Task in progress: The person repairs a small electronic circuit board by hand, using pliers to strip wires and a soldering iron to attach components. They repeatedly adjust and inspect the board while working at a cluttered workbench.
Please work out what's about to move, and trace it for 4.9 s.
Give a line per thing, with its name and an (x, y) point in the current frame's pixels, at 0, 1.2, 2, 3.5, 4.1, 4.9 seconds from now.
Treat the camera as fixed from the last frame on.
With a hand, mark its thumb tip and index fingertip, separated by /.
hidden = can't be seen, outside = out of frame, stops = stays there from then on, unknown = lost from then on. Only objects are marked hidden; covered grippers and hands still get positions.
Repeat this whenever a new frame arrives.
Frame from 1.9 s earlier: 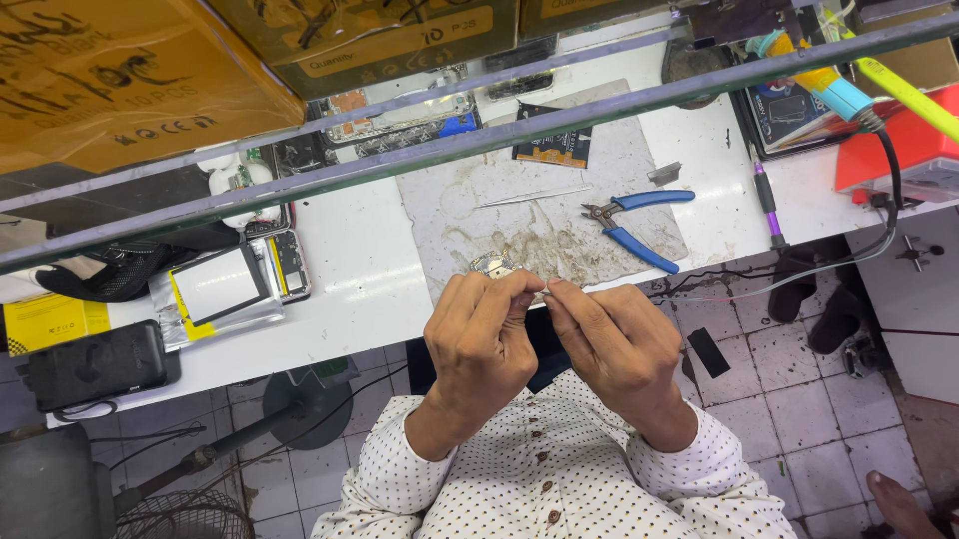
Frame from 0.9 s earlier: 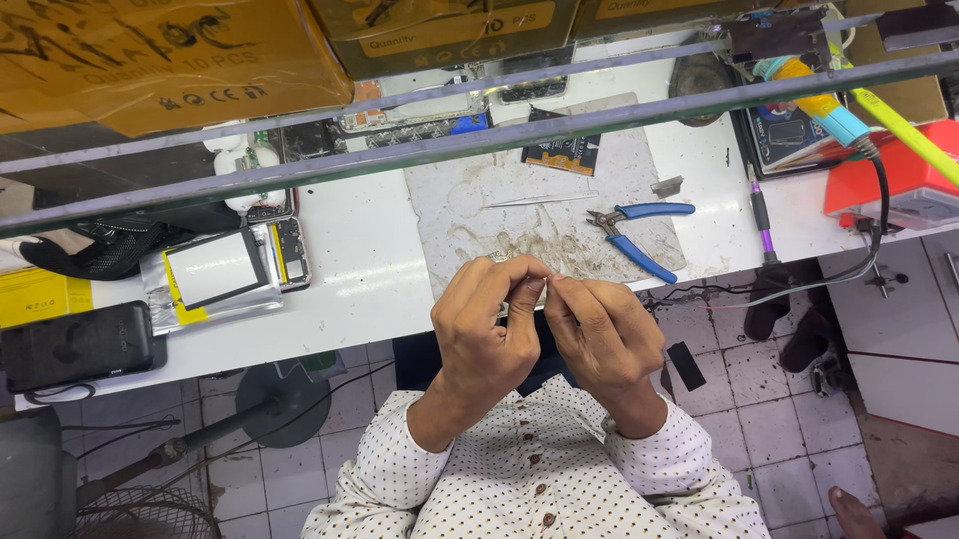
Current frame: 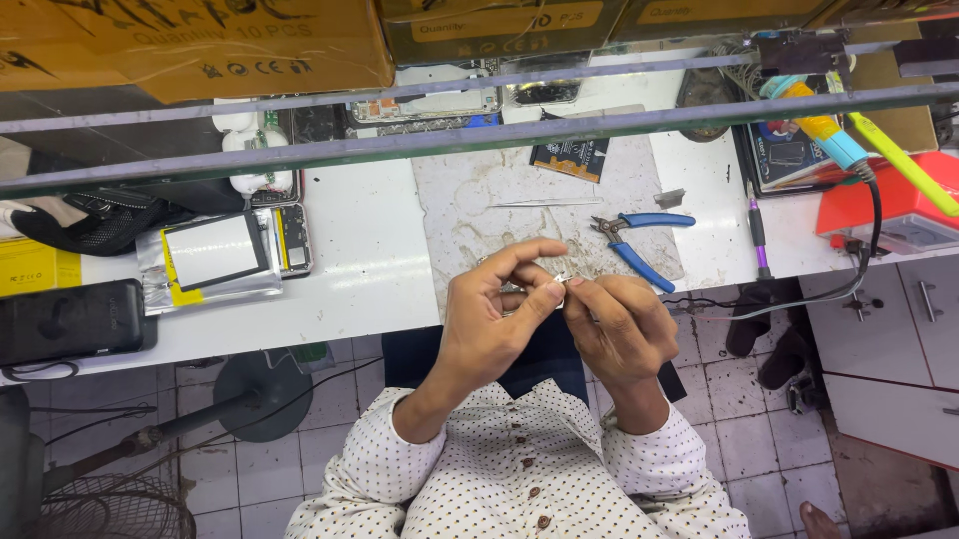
left hand: (558, 286)/(565, 255) (560, 293)/(557, 291) (559, 302)/(564, 290) (565, 322)/(561, 308) (564, 316)/(570, 304) (568, 310)/(560, 288)
right hand: (567, 280)/(579, 282) (573, 298)/(576, 301) (557, 302)/(589, 291) (587, 300)/(593, 300) stops

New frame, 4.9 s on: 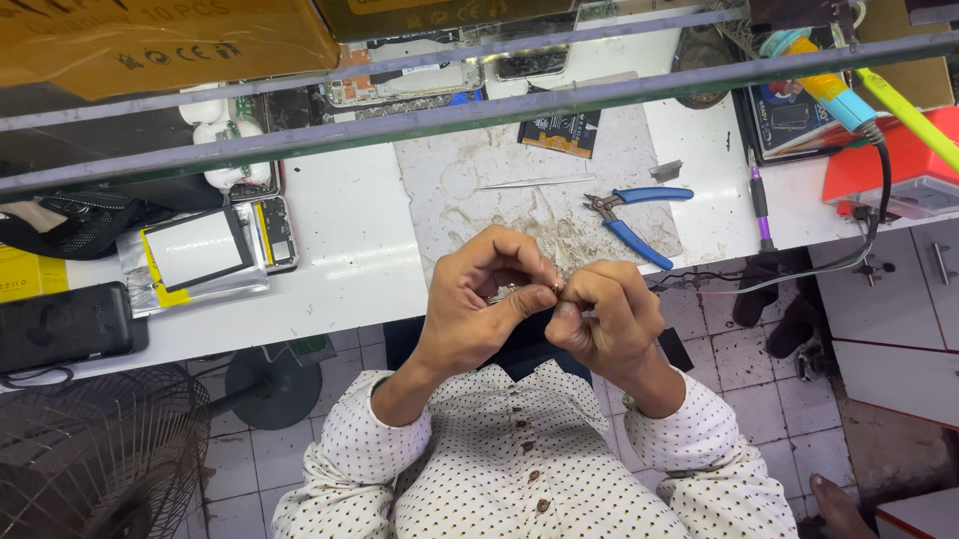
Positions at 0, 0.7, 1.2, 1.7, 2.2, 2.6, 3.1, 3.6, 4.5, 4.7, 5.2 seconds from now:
thin grey wire: (662, 295) (673, 273) (666, 265) (660, 261) (663, 268) (585, 260) (745, 280) (704, 281) (748, 358) (735, 358) (627, 344)
left hand: (552, 294)/(542, 272) (527, 239)/(532, 231) (531, 239)/(527, 231) (533, 244)/(525, 235) (531, 245)/(527, 230) (523, 250)/(522, 239) (544, 356)/(547, 340) (575, 385)/(572, 377) (623, 356)/(628, 342) (626, 350)/(636, 352) (634, 381)/(649, 363)
right hand: (567, 287)/(575, 286) (565, 233)/(558, 223) (556, 243)/(553, 230) (553, 240)/(556, 231) (551, 250)/(541, 231) (596, 250)/(608, 221) (679, 311)/(679, 311) (708, 268)/(706, 274) (729, 362)/(706, 359) (737, 363)/(712, 359) (701, 436)/(685, 419)

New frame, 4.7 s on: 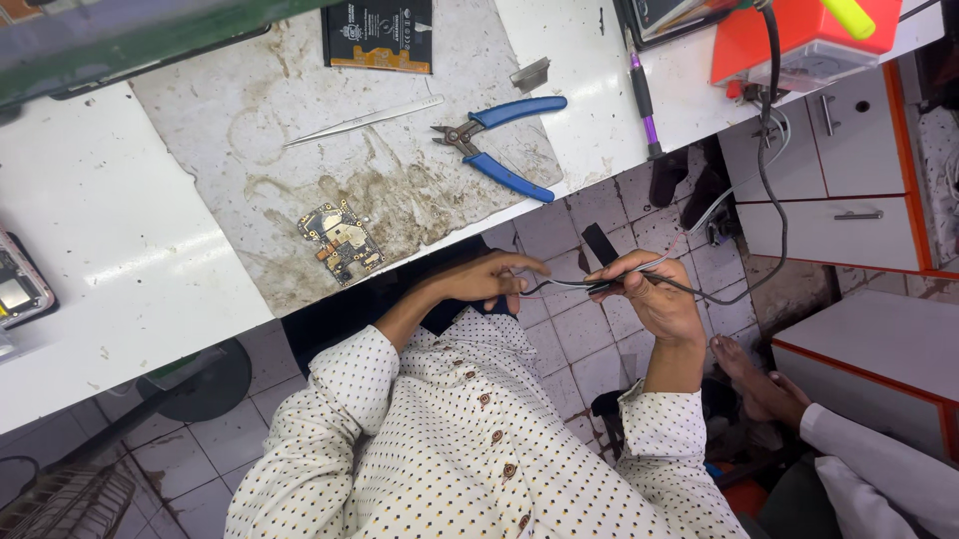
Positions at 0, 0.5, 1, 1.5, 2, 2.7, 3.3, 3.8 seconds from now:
blue-handled cutting pliers: (491, 142) (491, 142) (491, 142) (491, 142) (494, 140) (567, 22) (397, 205) (390, 212)
thin grey wire: (637, 268) (508, 292) (508, 277) (441, 157) (415, 164) (421, 219) (351, 203) (324, 202)
left hand: (531, 280)/(544, 277) (522, 332)/(533, 310) (460, 292)/(453, 245) (361, 202)/(351, 168) (335, 197)/(322, 176) (328, 200)/(305, 174) (320, 213)/(313, 184) (310, 211)/(296, 200)
right hand: (637, 276)/(614, 274) (610, 356)/(596, 338) (524, 281)/(527, 264) (521, 132)/(523, 124) (474, 196)/(485, 100) (535, 60)/(586, 32) (401, 179)/(399, 165) (346, 207)/(339, 201)

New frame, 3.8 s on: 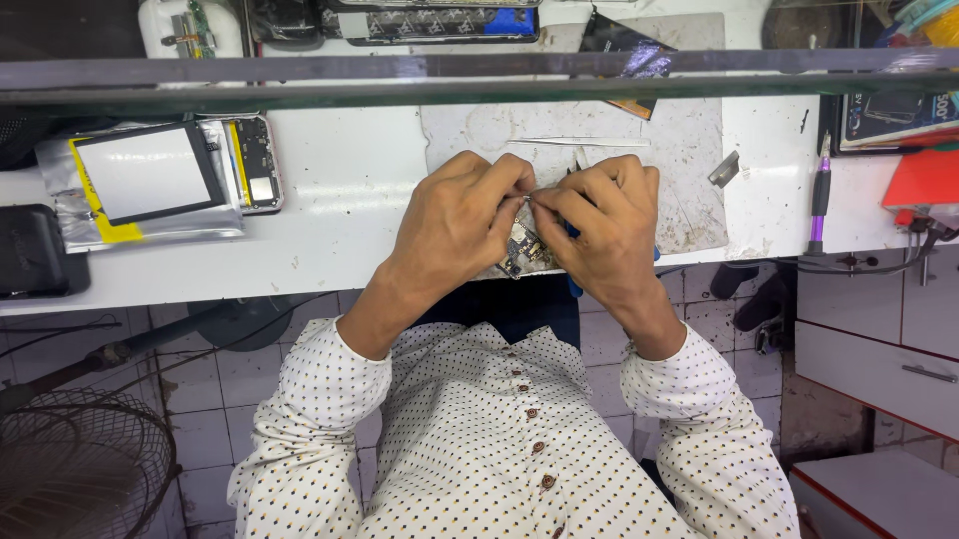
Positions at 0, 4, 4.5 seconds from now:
yellow and turquoise soldering iron: (932, 21) (642, 313) (666, 320)
thin grey wire: (530, 196) (551, 218) (551, 218)
right hand: (536, 207)/(539, 200) (556, 351)/(571, 328) (571, 339)/(606, 335)

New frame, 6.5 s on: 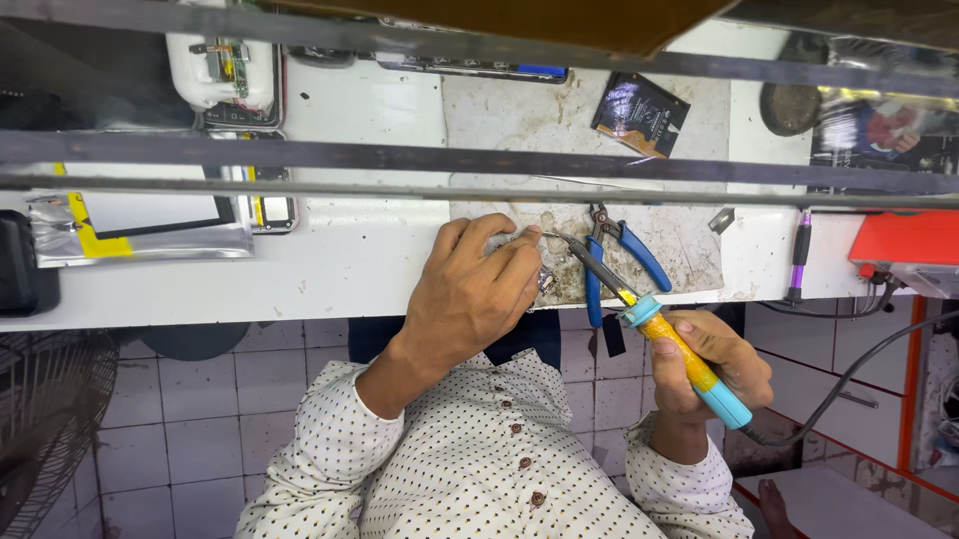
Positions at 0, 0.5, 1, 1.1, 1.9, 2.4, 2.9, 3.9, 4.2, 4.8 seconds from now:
yellow and turquoise soldering iron: (655, 323) (680, 323) (650, 323) (650, 323) stops
left hand: (536, 266)/(530, 255) (533, 268)/(525, 254) (528, 263)/(519, 260) (529, 263)/(519, 260) (527, 262)/(519, 259) (528, 263)/(519, 255) (527, 257)/(522, 253) (529, 252)/(521, 251) (527, 252)/(522, 252) (521, 243)/(527, 244)
right hand: (675, 325)/(689, 322) (697, 327)/(712, 321) (661, 320)/(676, 314) (659, 319)/(675, 314) (660, 318)/(676, 309) (655, 316)/(675, 311) (658, 320)/(675, 309) (650, 316)/(670, 308) stops

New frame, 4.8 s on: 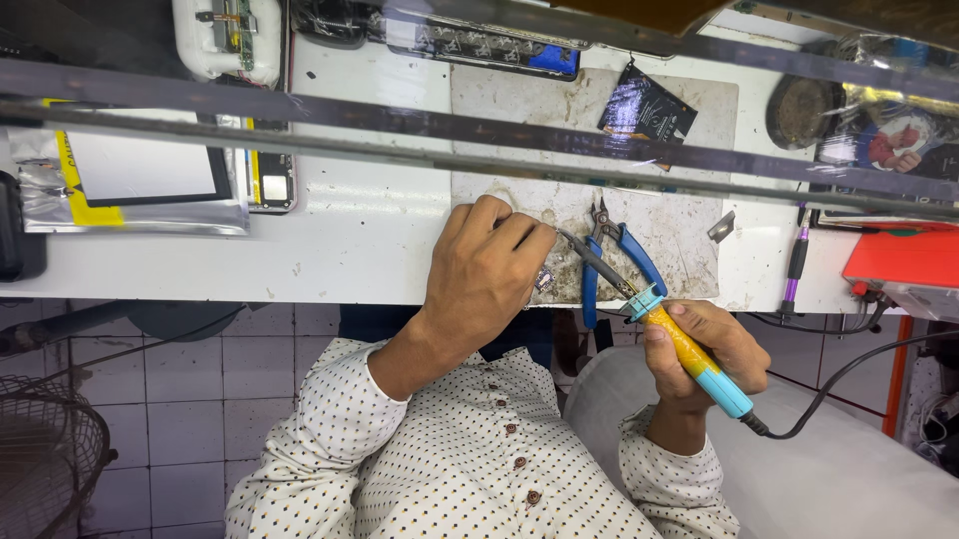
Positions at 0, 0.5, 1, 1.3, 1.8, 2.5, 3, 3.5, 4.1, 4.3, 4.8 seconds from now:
yellow and turquoise soldering iron: (655, 314) (651, 313) (654, 309) (694, 300) (675, 290) (700, 303) (673, 300) (660, 296) stops
thin grey wire: hidden hidden (551, 224) (611, 267) stops
left hand: (538, 234)/(544, 235) (542, 233)/(546, 231) (482, 248)/(524, 216) (528, 277)/(531, 255) (573, 324)/(563, 307) (549, 258)/(534, 252) (545, 250)/(539, 228) (542, 249)/(540, 224) (542, 249)/(541, 225) (543, 248)/(541, 227) (545, 248)/(537, 239)
right hand: (661, 315)/(679, 309) (658, 315)/(676, 308) (662, 311)/(678, 304) (696, 328)/(719, 302) (609, 318)/(657, 311) (709, 333)/(741, 302) (696, 312)/(703, 299) (681, 309)/(688, 293) stops

